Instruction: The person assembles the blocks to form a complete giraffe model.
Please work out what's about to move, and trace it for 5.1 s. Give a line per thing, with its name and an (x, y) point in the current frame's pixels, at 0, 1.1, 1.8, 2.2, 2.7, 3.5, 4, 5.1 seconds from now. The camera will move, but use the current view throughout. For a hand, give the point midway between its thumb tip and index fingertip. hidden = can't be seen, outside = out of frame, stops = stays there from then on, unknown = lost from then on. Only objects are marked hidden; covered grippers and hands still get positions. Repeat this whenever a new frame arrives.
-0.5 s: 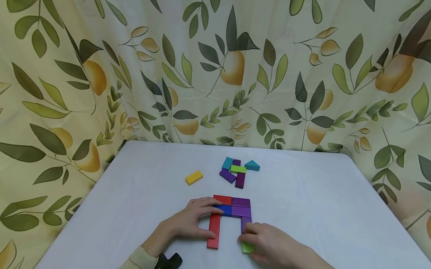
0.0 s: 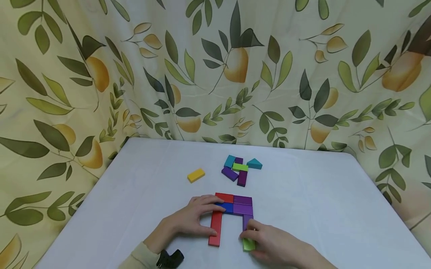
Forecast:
dark plum rectangular block: (242, 179) (242, 179) (242, 178) (243, 181) (242, 182) (261, 196) (259, 201) (259, 202)
right hand: (251, 248) (248, 183) (248, 178) (249, 181) (249, 181) (267, 196) (264, 202) (264, 202)

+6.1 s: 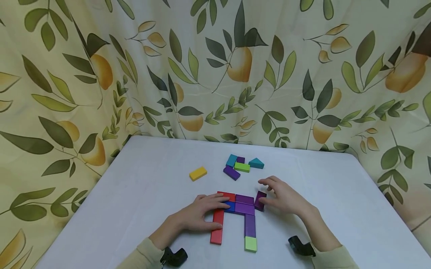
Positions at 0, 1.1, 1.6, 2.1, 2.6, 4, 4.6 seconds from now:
violet rectangular block: (232, 173) (229, 172) (227, 175) (231, 175) (255, 178) (264, 185) (264, 185)
right hand: (265, 190) (236, 170) (232, 174) (236, 176) (258, 180) (267, 183) (267, 183)

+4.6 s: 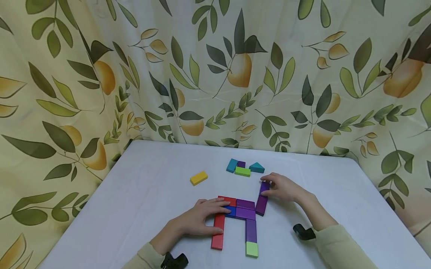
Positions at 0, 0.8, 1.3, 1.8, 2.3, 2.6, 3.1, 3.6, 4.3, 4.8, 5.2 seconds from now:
lime green rectangular block: (242, 171) (242, 171) (242, 172) (237, 175) (239, 177) (255, 167) (272, 171) (269, 174) stops
right hand: (268, 187) (259, 178) (249, 173) (243, 176) (244, 177) (259, 170) (275, 171) (274, 170) (271, 172) stops

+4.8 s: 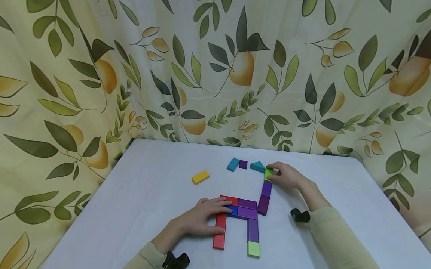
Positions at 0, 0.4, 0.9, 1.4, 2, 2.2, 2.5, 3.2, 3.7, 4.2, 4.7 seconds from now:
teal rectangular block: (233, 164) (233, 164) (233, 164) (233, 164) (233, 164) (233, 164) (233, 164) (237, 156) (267, 153) (269, 161) (269, 162)
right hand: (273, 172) (273, 172) (273, 172) (270, 163) (247, 158) (242, 160) (239, 162) (243, 156) (271, 153) (275, 160) (276, 159)

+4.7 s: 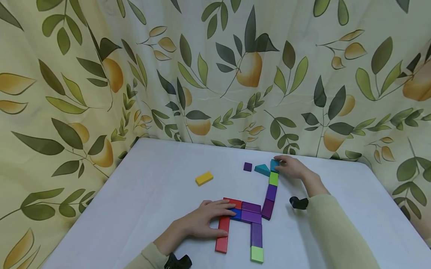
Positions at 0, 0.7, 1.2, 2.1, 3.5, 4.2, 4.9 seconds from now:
small purple square block: (248, 167) (248, 167) (248, 167) (248, 167) (273, 152) (275, 156) (274, 158)
right hand: (281, 162) (280, 164) (280, 164) (258, 159) (279, 151) (280, 156) (281, 158)

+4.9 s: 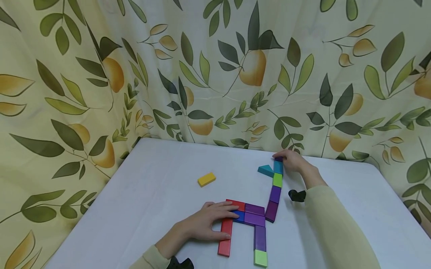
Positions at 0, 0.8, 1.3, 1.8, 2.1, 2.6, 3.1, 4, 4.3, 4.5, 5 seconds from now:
teal triangular block: (265, 170) (265, 170) (265, 169) (262, 171) (265, 163) (289, 157) (290, 163) stops
right hand: (286, 158) (283, 158) (272, 169) (269, 169) (272, 163) (295, 157) (297, 161) (295, 160) (296, 160) (296, 158) (287, 169)

